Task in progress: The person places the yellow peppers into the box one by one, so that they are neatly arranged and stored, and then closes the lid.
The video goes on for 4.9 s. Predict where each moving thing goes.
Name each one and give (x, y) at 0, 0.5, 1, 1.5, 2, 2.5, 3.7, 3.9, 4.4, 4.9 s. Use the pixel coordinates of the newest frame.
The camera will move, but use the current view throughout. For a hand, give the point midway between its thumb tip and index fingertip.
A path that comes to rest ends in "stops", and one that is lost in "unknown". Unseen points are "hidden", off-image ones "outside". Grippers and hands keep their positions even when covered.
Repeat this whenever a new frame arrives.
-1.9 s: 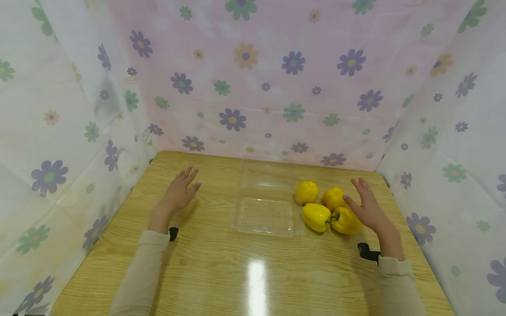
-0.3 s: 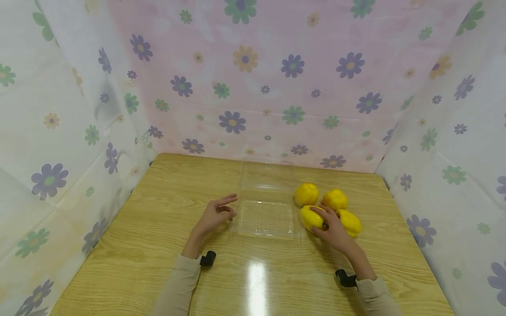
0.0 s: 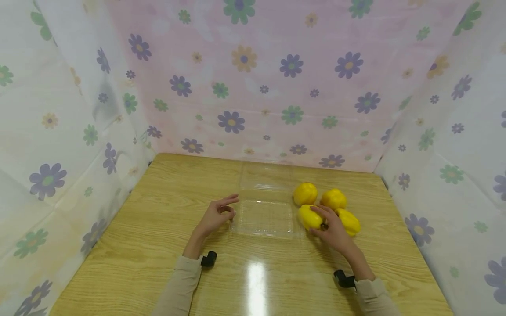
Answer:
yellow bell pepper: (311, 218) (312, 216) (313, 213) (315, 207) (310, 204) (300, 206) (278, 207) (277, 207) (272, 208) (267, 206)
right hand: (316, 219) (319, 217) (320, 215) (324, 210) (319, 207) (310, 210) (289, 209) (287, 209) (281, 209) (276, 206)

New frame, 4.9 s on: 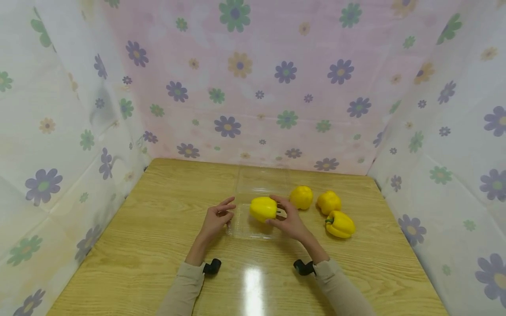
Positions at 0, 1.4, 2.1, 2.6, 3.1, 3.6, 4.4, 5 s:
yellow bell pepper: (264, 209) (254, 206) (249, 208) stops
right hand: (273, 209) (262, 205) (257, 205) (259, 204) (259, 204) (260, 204) (262, 204) (270, 206)

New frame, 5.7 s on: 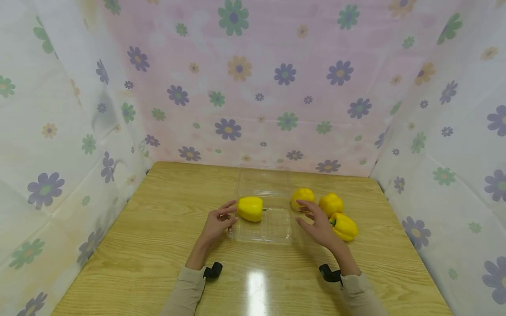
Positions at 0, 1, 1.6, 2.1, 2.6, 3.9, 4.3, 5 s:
right hand: (301, 211) (340, 216) (342, 223) (341, 225) (340, 225) (347, 220) (346, 219) (356, 222)

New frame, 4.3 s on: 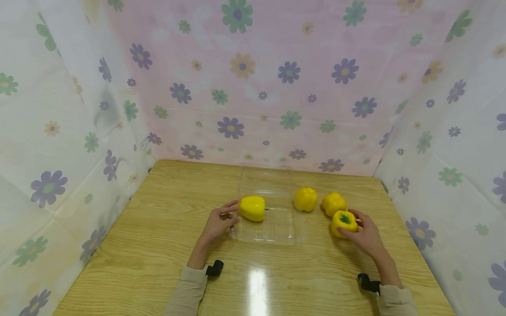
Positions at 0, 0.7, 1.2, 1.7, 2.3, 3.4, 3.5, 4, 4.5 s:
yellow bell pepper: (344, 224) (349, 227) (343, 227) (343, 227) (341, 226) (326, 220) (322, 220) (307, 217) (296, 212)
right hand: (350, 219) (359, 223) (357, 229) (354, 228) (351, 228) (338, 221) (334, 221) (319, 218) (308, 213)

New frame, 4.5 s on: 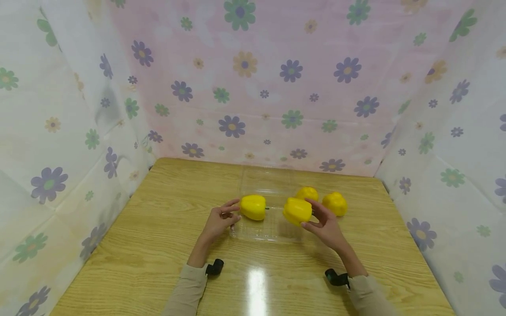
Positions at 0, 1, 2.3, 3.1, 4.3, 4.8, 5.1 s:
yellow bell pepper: (297, 212) (283, 207) (279, 211) stops
right hand: (309, 213) (292, 206) (286, 207) (289, 203) (321, 197) (319, 200) (317, 200)

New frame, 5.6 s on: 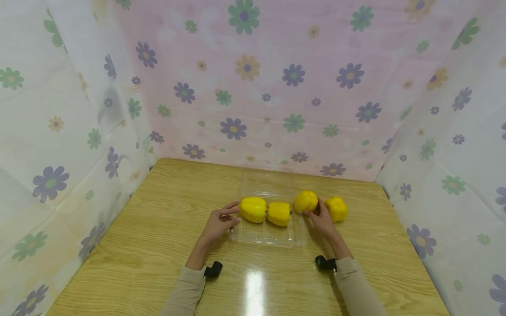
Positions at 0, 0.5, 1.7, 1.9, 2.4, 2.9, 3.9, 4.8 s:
yellow bell pepper: (306, 203) (308, 203) (315, 220) stops
right hand: (316, 203) (318, 205) (323, 217) (323, 219) (323, 220) (320, 220) (324, 223) (324, 219)

